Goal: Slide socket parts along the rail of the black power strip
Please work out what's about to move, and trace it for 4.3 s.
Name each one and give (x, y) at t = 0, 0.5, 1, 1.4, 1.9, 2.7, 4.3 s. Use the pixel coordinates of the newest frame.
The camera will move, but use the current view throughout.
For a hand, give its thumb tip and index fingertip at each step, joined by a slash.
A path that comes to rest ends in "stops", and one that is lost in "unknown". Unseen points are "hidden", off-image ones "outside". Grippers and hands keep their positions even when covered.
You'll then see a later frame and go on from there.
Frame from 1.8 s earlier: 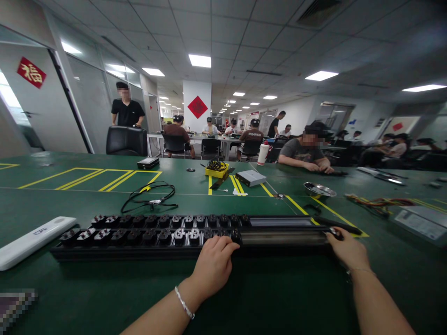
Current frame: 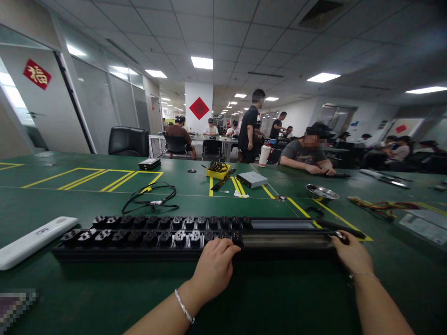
black socket module: (342, 237) (343, 238) (344, 238) (345, 238) (346, 239) (348, 239) (353, 239)
right hand: (333, 234)/(338, 234) (334, 234)/(338, 234) (335, 234)/(339, 234) (335, 235)/(340, 234) (336, 234)/(339, 233) (338, 234)/(342, 234) (343, 232)/(349, 236)

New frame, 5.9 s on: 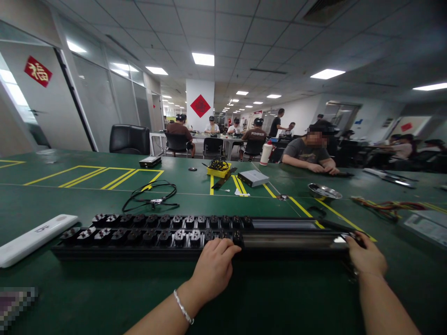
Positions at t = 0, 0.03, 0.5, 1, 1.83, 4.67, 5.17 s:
long black power strip rail: (189, 248) (189, 248) (189, 248) (189, 248) (174, 248) (146, 252) (147, 251)
black socket module: (358, 240) (359, 240) (358, 239) (357, 237) hidden (323, 239) (330, 240)
black socket module: (238, 239) (238, 239) (238, 239) (238, 239) (223, 238) (201, 239) (201, 238)
left hand: (226, 259)/(241, 250) (226, 259)/(241, 250) (226, 260)/(241, 250) (228, 262)/(243, 251) (221, 252)/(224, 251) stops

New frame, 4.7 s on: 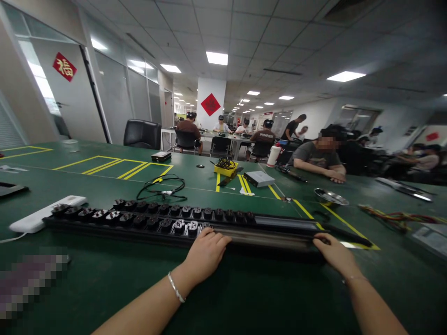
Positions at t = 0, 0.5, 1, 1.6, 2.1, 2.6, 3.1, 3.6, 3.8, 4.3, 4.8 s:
black socket module: (324, 240) (331, 242) (366, 264) hidden hidden (373, 281) stops
black socket module: (207, 229) (207, 228) (206, 228) (206, 228) (208, 227) (210, 225) (213, 231) (213, 231) (214, 231) (218, 231) (218, 232)
left hand: (224, 247)/(232, 242) (224, 245)/(231, 243) (223, 245)/(232, 242) (222, 246)/(232, 241) (214, 237)/(220, 227) (205, 227)/(207, 218) (210, 229)/(212, 222) (206, 230)/(212, 224) (207, 230)/(213, 225) (208, 231)/(214, 230) (207, 230)/(213, 225)
right hand: (315, 239)/(315, 240) (319, 239)/(320, 241) (353, 256)/(362, 262) (360, 263)/(373, 271) (355, 240)/(357, 233) (213, 234)/(210, 219) (211, 232)/(208, 224) (212, 233)/(210, 226) (214, 234)/(212, 228) (218, 234)/(217, 228) (218, 233)/(218, 229)

